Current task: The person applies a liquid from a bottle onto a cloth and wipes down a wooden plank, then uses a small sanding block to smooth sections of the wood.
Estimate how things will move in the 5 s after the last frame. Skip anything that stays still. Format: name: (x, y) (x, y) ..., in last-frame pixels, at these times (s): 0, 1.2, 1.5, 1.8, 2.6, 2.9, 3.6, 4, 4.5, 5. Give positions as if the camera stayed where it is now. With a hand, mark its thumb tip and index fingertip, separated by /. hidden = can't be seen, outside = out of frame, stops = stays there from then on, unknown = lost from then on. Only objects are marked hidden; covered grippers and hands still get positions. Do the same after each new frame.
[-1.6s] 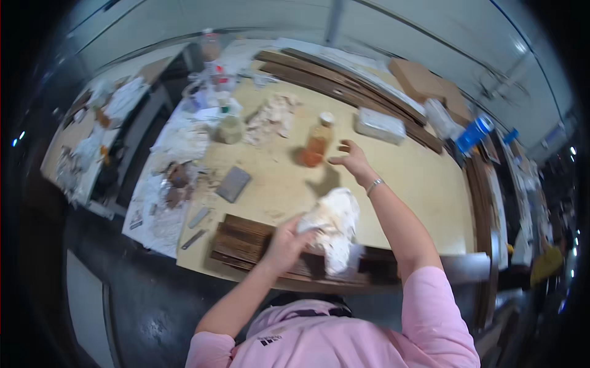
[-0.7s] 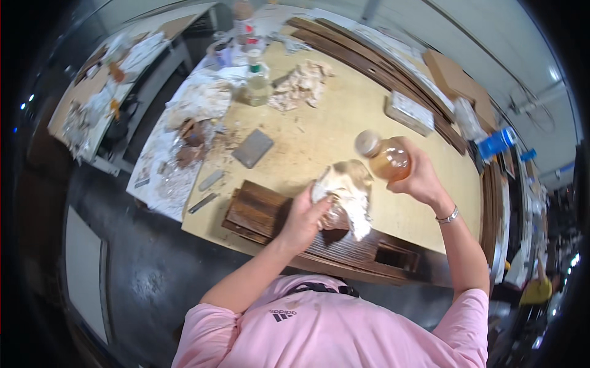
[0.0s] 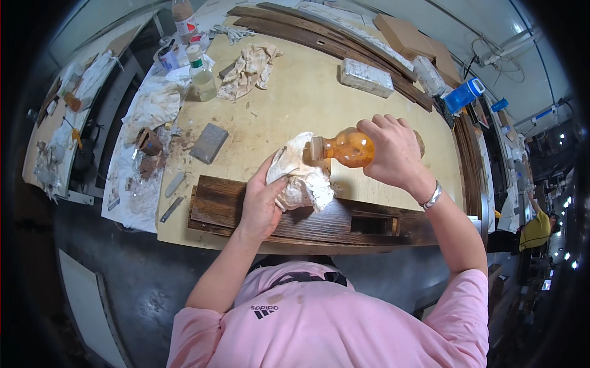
plastic bottle of amber liquid: (360, 148) (304, 82) (290, 78) stops
stained white wiping cloth: (301, 177) (307, 176) (291, 175) (282, 200) (379, 222) (381, 224) (369, 199) (302, 207) (300, 201) (225, 199)
left hand: (287, 180)/(289, 150) (291, 187)/(288, 159) (266, 180)/(261, 154) (264, 234)/(239, 200) (384, 253)/(396, 237) (384, 250)/(395, 233) (366, 222)/(380, 205) (298, 239)/(307, 211) (301, 220)/(314, 197) (220, 240)/(224, 217)
right hand: (372, 154)/(364, 134) (300, 94)/(308, 77) (366, 139)/(365, 113) (433, 246)/(433, 202) (426, 237)/(432, 208) stops

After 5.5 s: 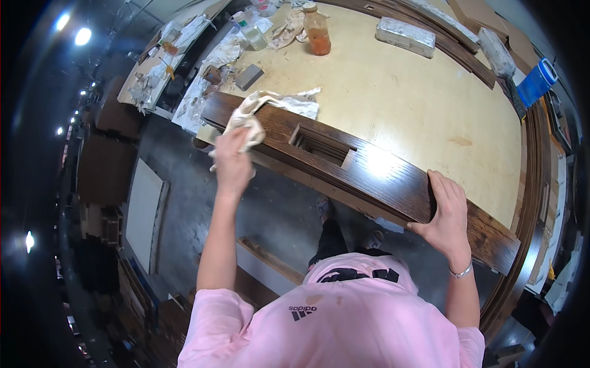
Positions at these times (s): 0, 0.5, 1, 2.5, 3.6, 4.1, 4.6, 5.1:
stained white wiping cloth: (244, 121) (217, 132) (289, 147) (465, 215) (347, 165) (317, 155) (384, 206) (321, 173)
left hand: (242, 145)/(249, 128) (211, 108)/(207, 103) (319, 185)/(326, 176) (447, 256)/(484, 235) (345, 194)/(366, 174) (318, 167)/(332, 148) (385, 233)/(412, 213) (324, 179)/(336, 156)
right hand: (417, 223)/(432, 173) (421, 224)/(434, 178) (421, 220)/(435, 177) (507, 248)/(511, 232) (510, 249)/(511, 236) (510, 250)/(511, 237) (510, 255)/(512, 242) (511, 256)/(511, 244)

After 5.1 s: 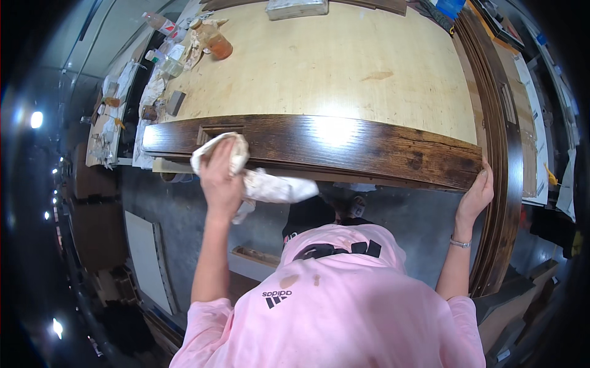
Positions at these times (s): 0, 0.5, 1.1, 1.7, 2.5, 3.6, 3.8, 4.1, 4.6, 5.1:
stained white wiping cloth: (230, 161) (268, 146) (309, 163) (136, 175) (144, 162) (149, 150) (160, 145) (153, 161) stops
left hand: (236, 165)/(237, 142) (287, 159)/(293, 126) (341, 186)/(338, 139) (123, 173)/(124, 164) (150, 151)/(147, 141) (158, 132)/(149, 126) (187, 144)/(176, 127) (146, 144)/(143, 140) (161, 159)/(151, 147) (157, 156)/(147, 148)
right hand: (485, 170)/(482, 157) (486, 170)/(484, 156) (487, 169)/(484, 154) (408, 159)/(426, 114) (232, 158)/(224, 119) (230, 157)/(223, 118) stops

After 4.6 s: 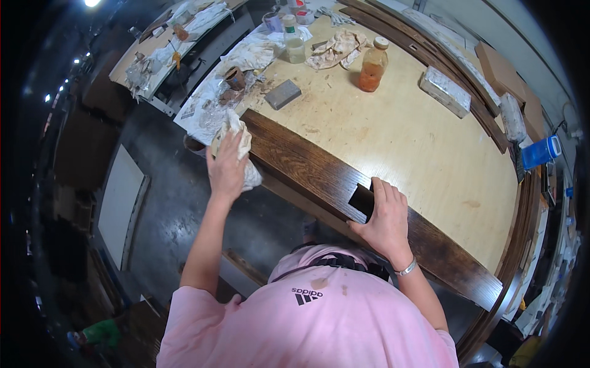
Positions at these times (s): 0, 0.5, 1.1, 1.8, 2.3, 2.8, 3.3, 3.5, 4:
stained white wiping cloth: (235, 143) (240, 147) (288, 156) (316, 189) (245, 127) (220, 153) (230, 157) (236, 157) (238, 160)
left hand: (244, 153)/(238, 130) (247, 149)/(237, 130) (321, 168)/(323, 152) (345, 228)/(357, 207) (284, 135)/(283, 117) (213, 126)/(213, 124) (239, 146)/(242, 134) (249, 149)/(253, 139) (253, 152)/(255, 147)
right hand: (357, 220)/(376, 180) (357, 220)/(376, 180) (355, 220)/(374, 178) (357, 217)/(377, 179) (360, 221)/(380, 181) (358, 219)/(379, 178) (339, 208)/(365, 157) (278, 171)/(296, 114) (268, 162)/(282, 118)

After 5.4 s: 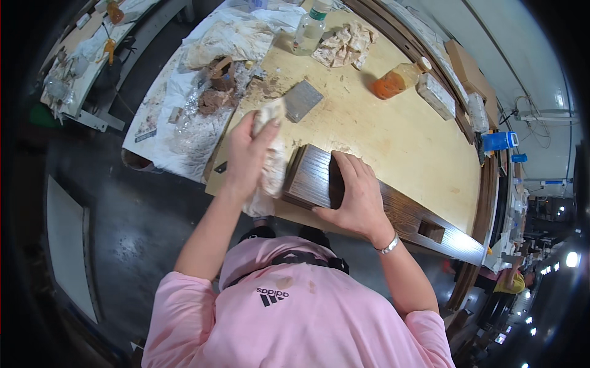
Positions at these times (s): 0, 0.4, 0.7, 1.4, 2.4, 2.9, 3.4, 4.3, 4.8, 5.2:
stained white wiping cloth: (268, 156) (396, 219) (400, 207) (386, 207) (387, 206) (387, 205) (394, 205) (297, 156) (280, 148) (322, 179)
thin putty-coated scraper blade: (220, 67) (220, 67) (218, 68) (279, 137) (280, 135) (221, 65) stops
left hand: (281, 123)/(281, 116) (254, 85)/(259, 80) (207, 81)/(200, 77) (260, 118)/(261, 121) (263, 113)/(261, 119) (204, 70)/(207, 69) (247, 88)/(250, 79) (297, 150)/(309, 139) (269, 159)/(274, 134) (321, 174)/(322, 143)
right hand: (321, 206)/(338, 151) (431, 192)/(427, 169) (411, 208)/(419, 186) (386, 212)/(396, 186) unknown

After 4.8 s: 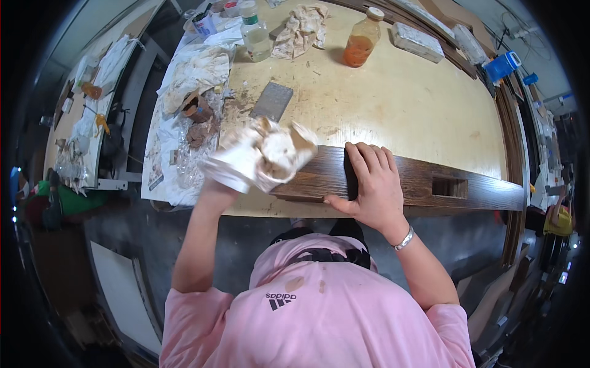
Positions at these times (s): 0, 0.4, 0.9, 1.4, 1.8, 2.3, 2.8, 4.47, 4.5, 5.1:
stained white wiping cloth: (263, 155) (293, 172) (244, 188) (333, 193) (271, 191) (280, 178) (276, 203) (245, 159) (244, 159) (253, 146)
left hand: (255, 168)/(253, 143) (292, 168)/(280, 139) (225, 190)/(227, 169) (338, 197)/(318, 186) (268, 196)/(254, 186) (281, 197)/(282, 180) (266, 198)/(263, 190) (249, 161)/(235, 158) (249, 161)/(235, 157) (259, 150)/(244, 147)
right hand: (332, 196)/(354, 146) (337, 195)/(356, 147) (361, 198)/(353, 140) (357, 198)/(350, 146) (353, 199)/(347, 147) (353, 200)/(345, 147) (349, 200)/(346, 146) (349, 195)/(343, 140) (349, 194)/(343, 139) (350, 185)/(347, 132)

